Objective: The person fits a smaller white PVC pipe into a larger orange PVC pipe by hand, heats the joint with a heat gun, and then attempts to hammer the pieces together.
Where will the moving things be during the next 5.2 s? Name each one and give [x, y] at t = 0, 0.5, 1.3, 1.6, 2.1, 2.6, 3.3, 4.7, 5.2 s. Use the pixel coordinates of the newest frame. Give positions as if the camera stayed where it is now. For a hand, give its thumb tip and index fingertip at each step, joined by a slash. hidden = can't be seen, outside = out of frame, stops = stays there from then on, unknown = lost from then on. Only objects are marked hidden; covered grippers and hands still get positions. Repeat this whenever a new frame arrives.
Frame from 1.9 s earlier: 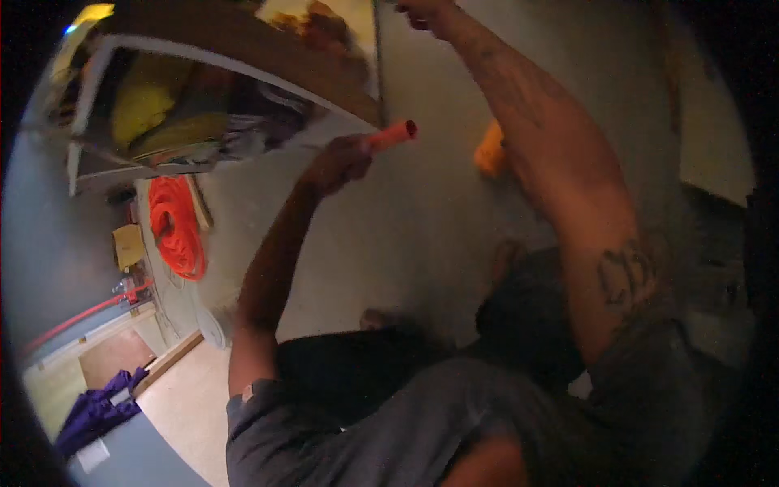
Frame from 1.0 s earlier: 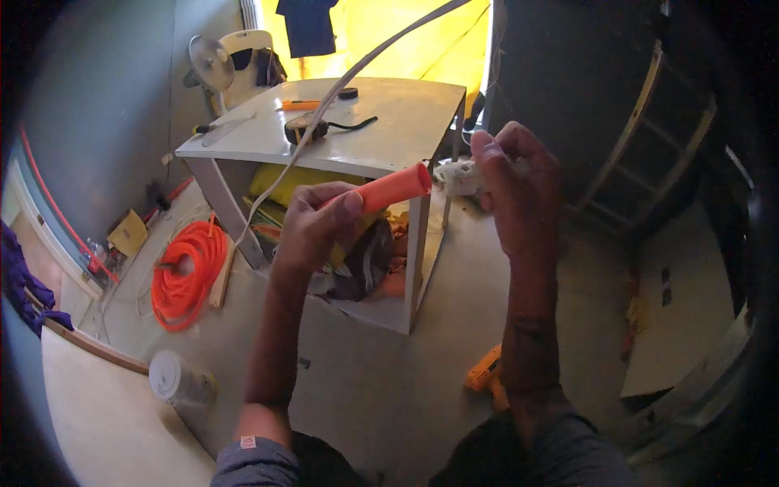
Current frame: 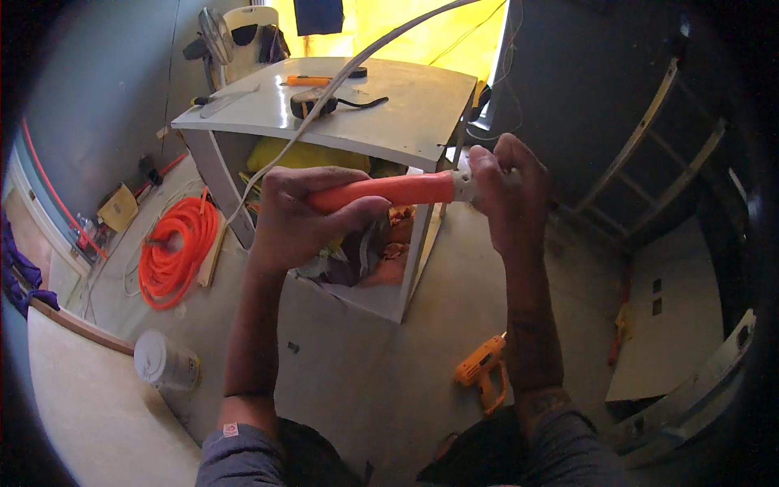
short orange PVC pipe: [381, 192] [389, 197] [398, 206] [388, 189] [382, 236] [377, 214] [389, 239] [401, 226] [399, 219]
short white PVC pipe: [484, 186] [490, 181] [498, 185] [493, 195] [472, 234] [470, 218] [467, 258] [498, 249] [547, 161]
left hand: [379, 205]/[364, 179] [389, 214]/[376, 184] [386, 228]/[381, 179] [385, 205]/[377, 174] [398, 253]/[387, 244] [381, 216]/[360, 209] [391, 256]/[390, 243] [394, 232]/[390, 224] [427, 241]/[403, 250]
right hand: [475, 148]/[493, 175] [482, 148]/[497, 180] [484, 152]/[508, 179] [486, 159]/[510, 182] [466, 208]/[501, 229] [460, 193]/[493, 222] [473, 233]/[505, 246] [486, 232]/[523, 247] [556, 173]/[568, 135]

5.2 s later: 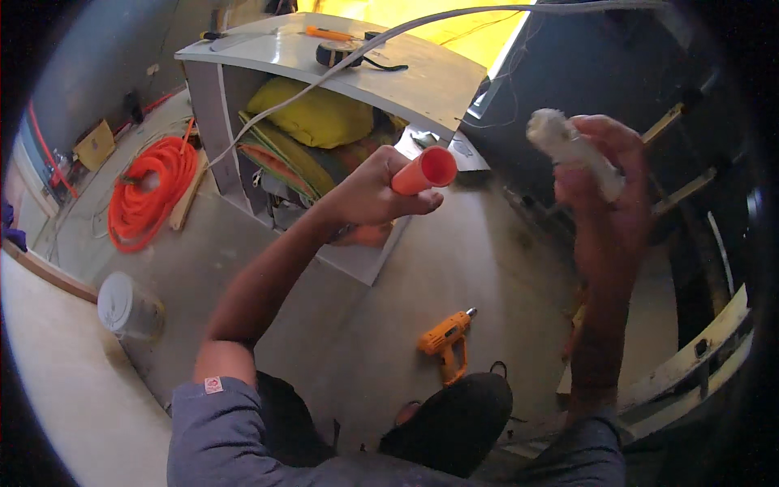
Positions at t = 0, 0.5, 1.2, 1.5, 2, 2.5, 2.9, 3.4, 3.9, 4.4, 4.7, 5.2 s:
short orange PVC pipe: [416, 175] [419, 184] [437, 209] [431, 192] [424, 191] [417, 171] [417, 184] [427, 177] [417, 160] [426, 185] [427, 178] [436, 204]
short white PVC pipe: [575, 151] [502, 186] [522, 225] [524, 207] [511, 209] [513, 189] [502, 203] [512, 200] [510, 182] [504, 205] [491, 209] [499, 230]
left hand: [440, 200]/[415, 205] [423, 208]/[416, 198] [426, 221]/[424, 211] [418, 199]/[407, 189] [408, 192]/[401, 185] [405, 164]/[398, 158] [406, 189]/[401, 179] [415, 176]/[402, 169] [403, 158]/[391, 153] [407, 206]/[408, 185] [419, 180]/[415, 167] [421, 216]/[418, 204]
right hand: [584, 160]/[591, 137] [512, 197]/[513, 173] [519, 244]/[521, 232] [508, 224]/[527, 195] [504, 224]/[518, 202] [497, 201]/[514, 180] [501, 220]/[511, 206] [501, 219]/[520, 197] [492, 195]/[508, 178] [507, 214]/[517, 228] [500, 219]/[507, 232] [501, 237]/[510, 247]

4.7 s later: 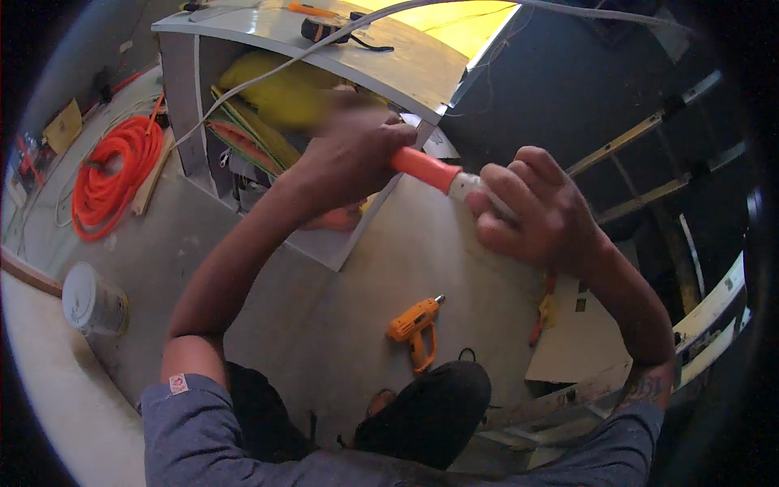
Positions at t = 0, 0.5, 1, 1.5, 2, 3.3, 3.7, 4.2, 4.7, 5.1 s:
short orange PVC pipe: [411, 162] [418, 189] [418, 179] [421, 178] [416, 188] [403, 124] [398, 123] [406, 107] [377, 246] [316, 297]
short white PVC pipe: [482, 197] [487, 218] [490, 206] [495, 204] [489, 204] [524, 84] [490, 100] [509, 94] hidden hidden
left hand: [403, 164]/[400, 150] [402, 201]/[399, 188] [404, 181]/[394, 173] [406, 169]/[398, 166] [406, 193]/[403, 185] [430, 154]/[411, 166] [416, 140]/[399, 144] [418, 134]/[398, 122] [373, 254]/[356, 245] [318, 299]/[302, 285]
right hand: [490, 208]/[499, 221] [488, 226]/[499, 236] [476, 219]/[494, 194] [474, 217]/[485, 207] [485, 209]/[492, 199] [492, 103]/[499, 69] [450, 132]/[457, 91] [475, 108]/[485, 81] [552, 153]/[554, 132] [462, 321]/[460, 309]

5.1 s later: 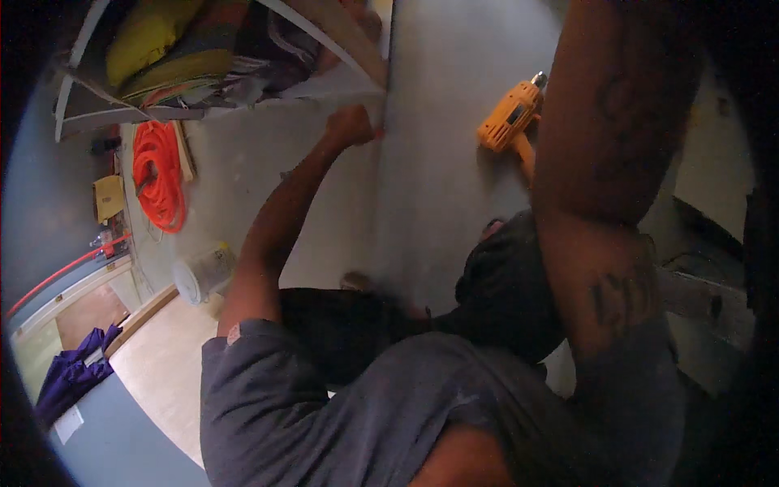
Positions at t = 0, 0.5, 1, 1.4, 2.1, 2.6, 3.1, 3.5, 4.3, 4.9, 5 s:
short orange PVC pipe: [376, 131] [373, 134] [370, 130] hidden hidden [66, 81] [81, 88] [62, 98] [205, 37] [185, 9] [184, 16]
right hand: [535, 145]/[533, 116] [516, 180]/[515, 165] [561, 135]/[555, 118] unknown

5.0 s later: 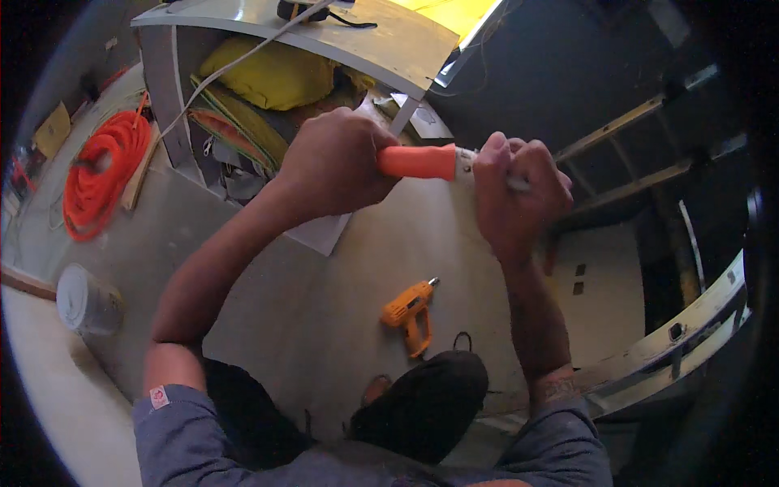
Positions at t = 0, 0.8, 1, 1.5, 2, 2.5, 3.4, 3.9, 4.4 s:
short orange PVC pipe: [398, 161] [419, 157] [415, 138] [418, 179] [424, 154] [413, 156] [421, 168] [379, 120] [371, 97]
short white PVC pipe: [488, 172] [512, 187] [507, 175] [495, 211] [506, 189] [484, 194] [492, 198] [524, 139] [503, 72]
left hand: [388, 169]/[385, 161] [413, 160]/[396, 148] [418, 113]/[392, 116] [404, 181]/[401, 172] [414, 149]/[398, 144] [395, 146]/[390, 140] [399, 157]/[392, 155] [384, 131]/[374, 121] [403, 120]/[377, 131]
right hand: [490, 135]/[509, 173] [488, 206]/[510, 164] [474, 195]/[504, 162] [489, 218]/[494, 213] [477, 193]/[504, 179] [461, 190]/[494, 177] [476, 187]/[489, 196] [539, 128]/[528, 119] [491, 68]/[507, 39]

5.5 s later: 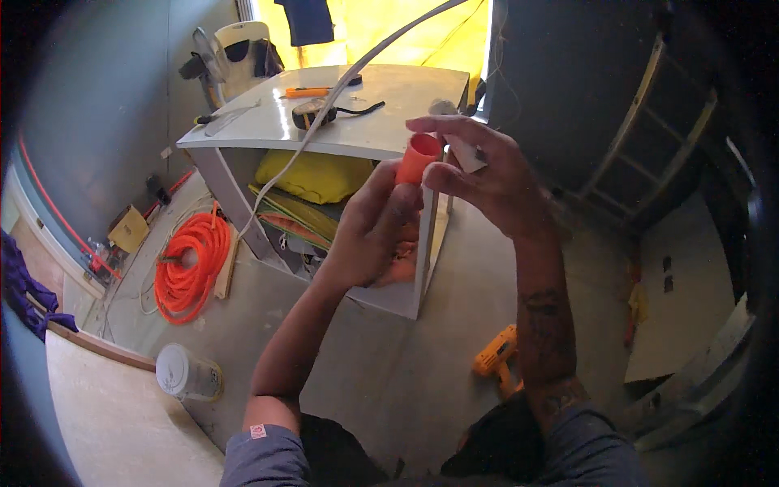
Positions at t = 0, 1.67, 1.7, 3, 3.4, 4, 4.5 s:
short orange PVC pipe: [413, 168] [372, 150] [372, 150] [398, 174] [388, 184] [413, 364] [410, 363]
short white PVC pipe: [464, 147] [468, 130] [468, 130] [497, 122] [469, 161] [481, 367] [478, 362]
left hand: [406, 183]/[419, 172] [375, 169]/[363, 137] [375, 168]/[364, 137] [390, 181]/[396, 178] [397, 192]/[388, 172] [410, 372]/[407, 364] [464, 357]/[465, 362]
right hand: [420, 177]/[419, 131] [459, 145]/[464, 112] [460, 143]/[466, 112] [498, 126]/[493, 116] [464, 167]/[461, 151] [480, 363]/[479, 360] [478, 363]/[479, 361]

